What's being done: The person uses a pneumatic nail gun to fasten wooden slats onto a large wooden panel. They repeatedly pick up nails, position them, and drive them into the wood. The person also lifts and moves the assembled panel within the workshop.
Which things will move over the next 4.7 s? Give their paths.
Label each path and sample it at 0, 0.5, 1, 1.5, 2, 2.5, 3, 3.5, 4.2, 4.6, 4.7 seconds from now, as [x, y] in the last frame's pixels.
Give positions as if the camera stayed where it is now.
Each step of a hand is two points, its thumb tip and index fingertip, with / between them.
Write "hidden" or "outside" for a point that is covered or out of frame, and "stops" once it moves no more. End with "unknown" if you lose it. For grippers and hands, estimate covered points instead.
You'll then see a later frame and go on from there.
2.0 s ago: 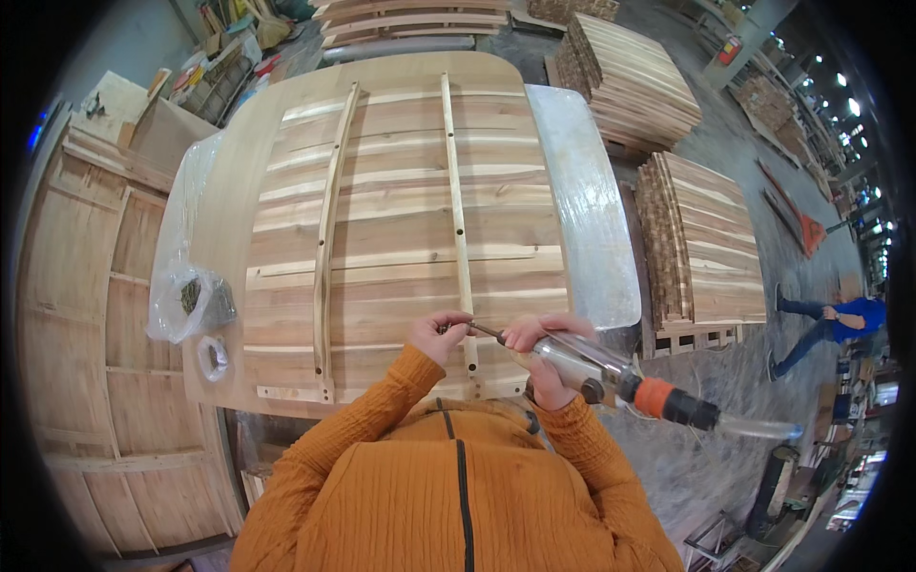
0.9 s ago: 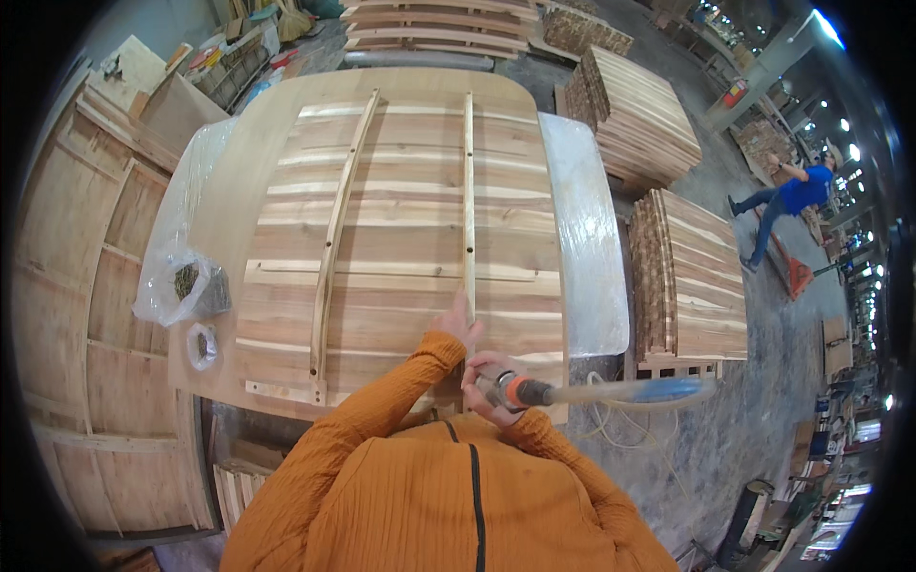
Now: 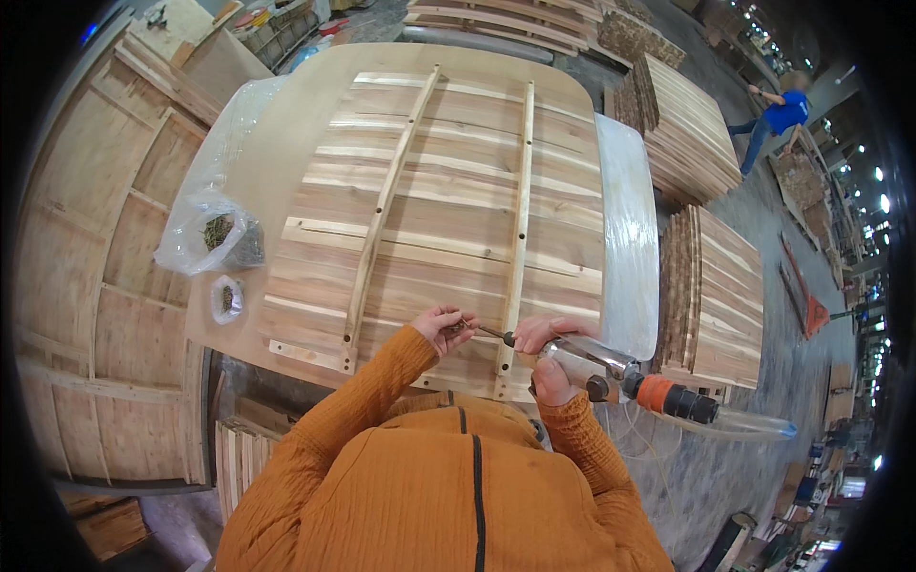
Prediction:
silver pneumatic screwdriver with orange collar: [601, 370] [473, 343] [333, 316] [324, 303] [403, 317] [552, 325] [612, 304] [602, 291] [606, 294] [635, 282] [636, 279]
handful of screws: [454, 332] [371, 327] [315, 310] hidden hidden hidden hidden hidden hidden hidden hidden
left hand: [459, 312]/[461, 310] [370, 305]/[378, 309] [314, 289]/[321, 291] [241, 295]/[241, 293] [235, 295]/[233, 293] [228, 289]/[225, 286] [225, 292]/[222, 288] [223, 290]/[219, 290] [267, 253]/[263, 257] [493, 240]/[492, 238] [505, 242]/[505, 239]
right hand: [540, 362]/[559, 322] [415, 344]/[436, 293] [293, 316]/[318, 273] [301, 297]/[320, 250] [350, 301]/[380, 262] [494, 307]/[522, 275] [563, 287]/[583, 260] [557, 279]/[576, 249] [562, 282]/[582, 247] [591, 265]/[613, 237] [597, 261]/[618, 235]

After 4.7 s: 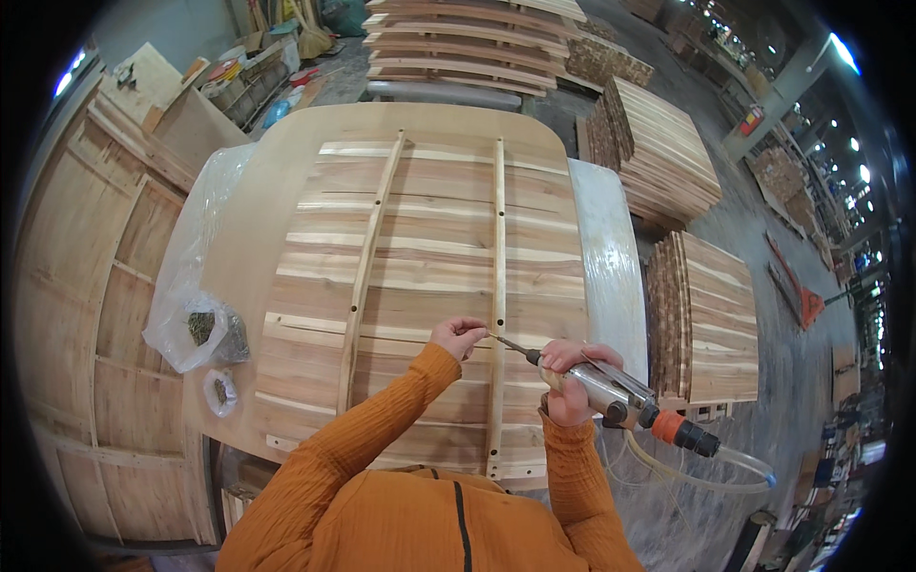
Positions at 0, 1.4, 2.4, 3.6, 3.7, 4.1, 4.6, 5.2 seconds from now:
silver pneumatic screwdriver with orange collar: [611, 392] [549, 290] [563, 407] [515, 380] [505, 384] [532, 383] [571, 312] [564, 258]
handful of screws: hidden [456, 355] [417, 375] hidden hidden hidden hidden hidden
left hand: [483, 331]/[484, 326] [459, 340]/[458, 334] [419, 353]/[419, 355] [233, 386]/[230, 381] [225, 386]/[222, 380] [214, 371]/[212, 371] [426, 283]/[428, 278] [474, 260]/[477, 254]
right hand: [571, 378]/[593, 346] [514, 295]/[523, 281] [503, 404]/[517, 357] [464, 373]/[472, 326] [456, 380]/[464, 330] [481, 376]/[494, 335] [525, 300]/[548, 265] [523, 245]/[540, 222]

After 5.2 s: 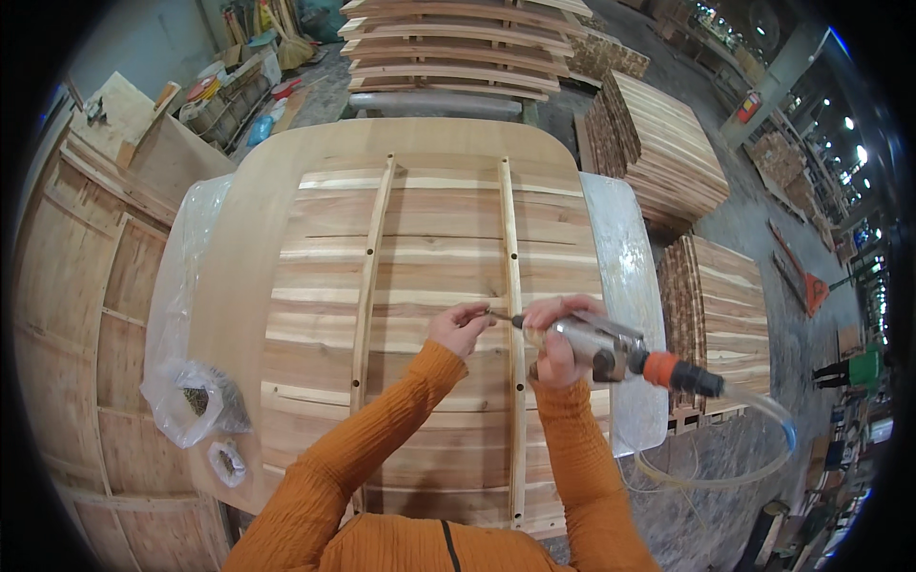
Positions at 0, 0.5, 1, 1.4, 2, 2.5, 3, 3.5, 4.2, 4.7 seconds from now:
silver pneumatic screwdriver with orange collar: [601, 347] [571, 200] [554, 194] [602, 347] [530, 531] [424, 566] [515, 565] [612, 500] [631, 276] [576, 196]
handful of screws: hidden hidden [474, 313] [429, 350] [361, 451] [323, 476] hidden hidden hidden hidden
left hand: [485, 319]/[488, 308] [512, 267]/[518, 253] [477, 295]/[478, 292] [433, 324]/[436, 326] [355, 418]/[362, 433] [304, 447]/[318, 448] [238, 446]/[233, 441] [224, 443]/[221, 435] [478, 237]/[480, 232] [489, 205]/[494, 198]
right hand: [552, 332]/[572, 299] [538, 204]/[547, 189] [523, 203]/[530, 199] [545, 338]/[559, 296] [460, 525]/[466, 469] [366, 548]/[362, 511] [437, 554]/[464, 518] [552, 496]/[579, 454] [581, 252]/[602, 220] [530, 184]/[551, 161]

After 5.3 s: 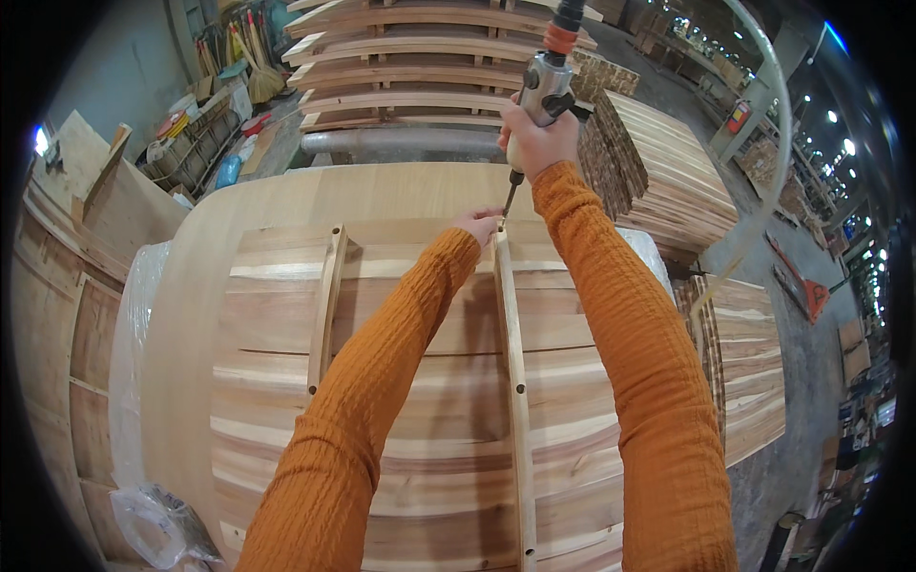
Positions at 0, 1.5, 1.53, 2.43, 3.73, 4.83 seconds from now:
silver pneumatic screwdriver with orange collar: [545, 86] [669, 467] [671, 523] hidden hidden hidden
handful of screws: hidden [383, 427] [383, 444] outside hidden hidden
left hand: [495, 224]/[505, 209] [375, 399]/[382, 395] [372, 416]/[380, 411] outside [208, 570]/[211, 568] outside
right hand: [507, 110]/[513, 105] [604, 466]/[611, 377] [608, 517]/[621, 432] unknown

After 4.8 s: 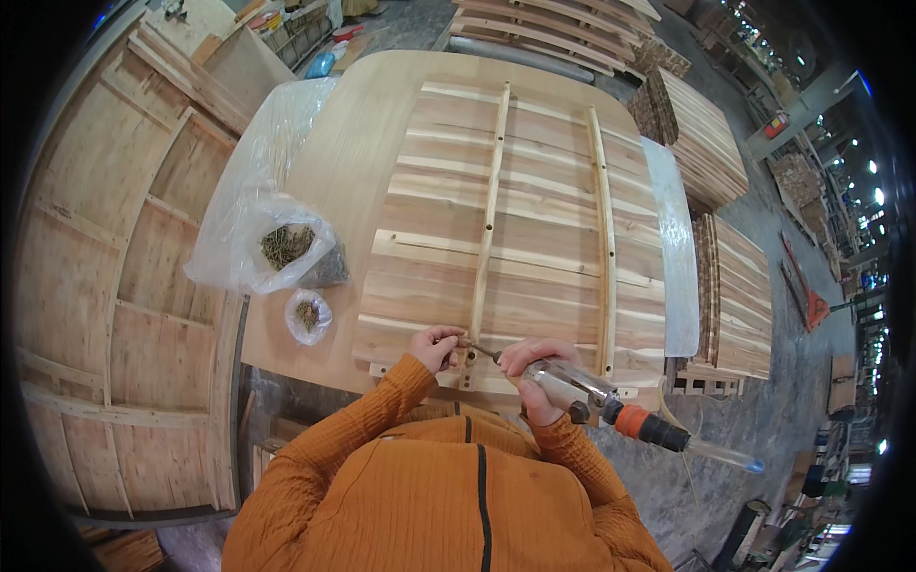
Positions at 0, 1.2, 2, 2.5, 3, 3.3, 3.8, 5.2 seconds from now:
silver pneumatic screwdriver with orange collar: [577, 393] [510, 350] [549, 379] [565, 355] [566, 329] [582, 306] [595, 297] [595, 271]
left hand: [455, 338]/[462, 333] [426, 355]/[427, 351] [426, 335]/[435, 338] [308, 317]/[304, 311] [303, 307]/[303, 304] [331, 287]/[335, 280] [381, 263]/[384, 256] [471, 265]/[475, 260]
right hand: [520, 383]/[536, 348] [469, 358]/[475, 331] [493, 379]/[507, 336] [511, 351]/[525, 316] [513, 323]/[528, 288] [530, 299]/[542, 268] [548, 290]/[561, 260] [546, 262]/[558, 235]

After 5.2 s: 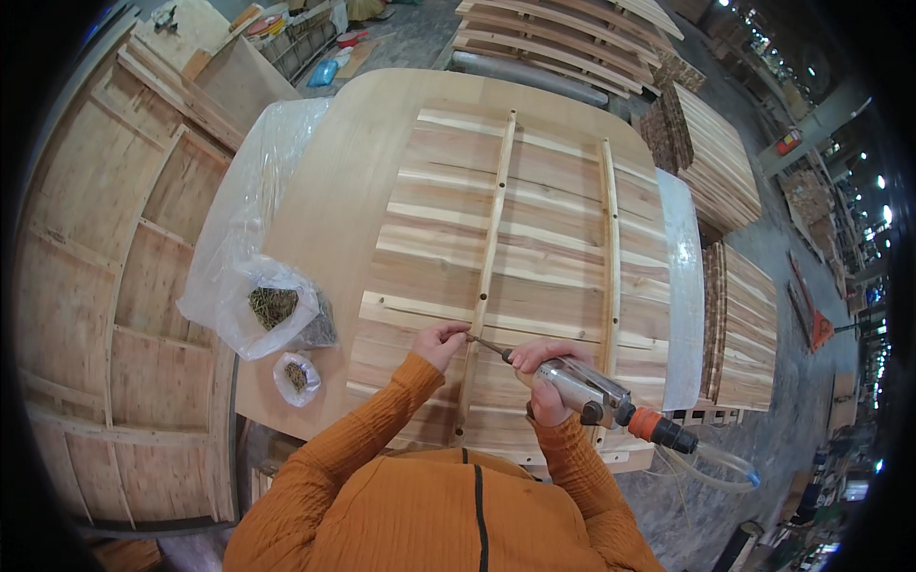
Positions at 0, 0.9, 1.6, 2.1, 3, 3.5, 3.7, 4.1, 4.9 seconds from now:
silver pneumatic screwdriver with orange collar: [588, 392] [522, 257] [522, 252] [577, 405] [606, 406] [607, 391] [600, 378] [597, 334] [552, 129]
handful of screws: hidden [440, 322] [436, 344] [428, 369] hidden hidden hidden hidden hidden
left hand: [463, 337]/[468, 329] [447, 308]/[452, 305] [440, 325]/[448, 322] [425, 332]/[435, 340] [301, 370]/[297, 363] [370, 330]/[372, 327] [418, 310]/[419, 307] [455, 286]/[456, 282] [494, 193]/[502, 186]
right hand: [536, 380]/[554, 345] [481, 270]/[490, 256] [482, 266]/[490, 244] [505, 403]/[522, 351] [554, 397]/[570, 349] [550, 386]/[568, 338] [538, 374]/[554, 324] [545, 322]/[560, 283] [519, 136]/[525, 124]

